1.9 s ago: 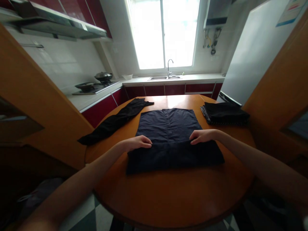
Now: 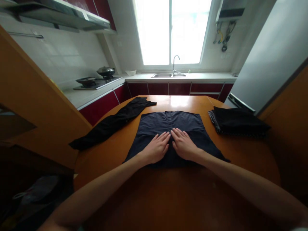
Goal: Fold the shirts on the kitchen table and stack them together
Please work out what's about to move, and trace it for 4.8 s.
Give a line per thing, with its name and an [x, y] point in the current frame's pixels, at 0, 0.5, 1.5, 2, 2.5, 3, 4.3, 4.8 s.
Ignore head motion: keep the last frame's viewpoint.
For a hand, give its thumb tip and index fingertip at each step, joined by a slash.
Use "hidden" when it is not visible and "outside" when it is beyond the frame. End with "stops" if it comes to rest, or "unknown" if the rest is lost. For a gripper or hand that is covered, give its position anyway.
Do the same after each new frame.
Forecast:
left hand: [167, 145]/[170, 136] [166, 141]/[166, 133] [186, 134]/[188, 131] [186, 139]/[189, 132] [187, 136]/[187, 132] [188, 134]/[190, 132] [186, 138]/[188, 131] [171, 140]/[171, 130]
right hand: [175, 141]/[172, 131] [192, 134]/[190, 131] [194, 128]/[193, 128] [191, 136]/[192, 129] [193, 136]/[192, 129] [193, 132]/[192, 133] [187, 138]/[188, 130] [189, 136]/[193, 129]

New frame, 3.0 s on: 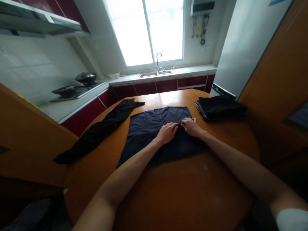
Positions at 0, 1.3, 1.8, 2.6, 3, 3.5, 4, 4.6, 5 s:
left hand: [178, 127]/[179, 125] [176, 131]/[177, 125] [162, 136]/[161, 126] [138, 132]/[136, 139] [158, 145]/[160, 135] [169, 161]/[171, 145] [154, 164]/[155, 147] [154, 144]/[154, 133] [160, 142]/[160, 132]
right hand: [182, 124]/[181, 126] [178, 130]/[178, 124] [179, 129]/[182, 122] [186, 124]/[187, 125] [169, 139]/[166, 131] [174, 150]/[171, 137] [187, 148]/[185, 135] [176, 136]/[173, 126] [174, 136]/[173, 127]

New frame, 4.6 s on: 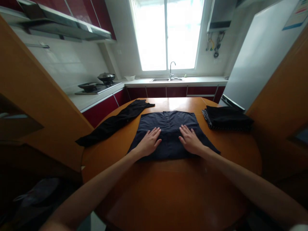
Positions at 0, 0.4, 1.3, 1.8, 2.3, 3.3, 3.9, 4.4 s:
navy blue button-up shirt: [170, 135] [169, 135] [170, 135] [170, 135] [171, 147] [170, 145] stops
left hand: [161, 140]/[161, 131] [165, 140]/[167, 132] [138, 163]/[145, 149] [130, 155]/[141, 150] [123, 178]/[134, 164] [143, 137]/[142, 140] [167, 154]/[168, 141] [166, 160]/[168, 145]
right hand: [181, 137]/[180, 128] [180, 137]/[180, 129] [203, 156]/[196, 144] [214, 150]/[203, 145] [219, 169]/[209, 159] [194, 133]/[195, 135] [173, 150]/[173, 138] [178, 157]/[176, 141]

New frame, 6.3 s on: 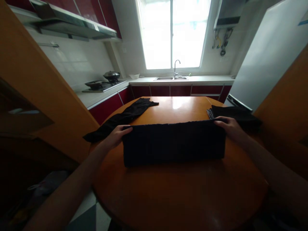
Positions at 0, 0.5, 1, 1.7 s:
left hand: [134, 129]/[134, 132] [141, 128]/[140, 132] [148, 126]/[148, 121] [143, 127]/[140, 128]
right hand: [214, 122]/[213, 122] [199, 121]/[200, 121] [196, 124]/[196, 120] [202, 121]/[202, 122]

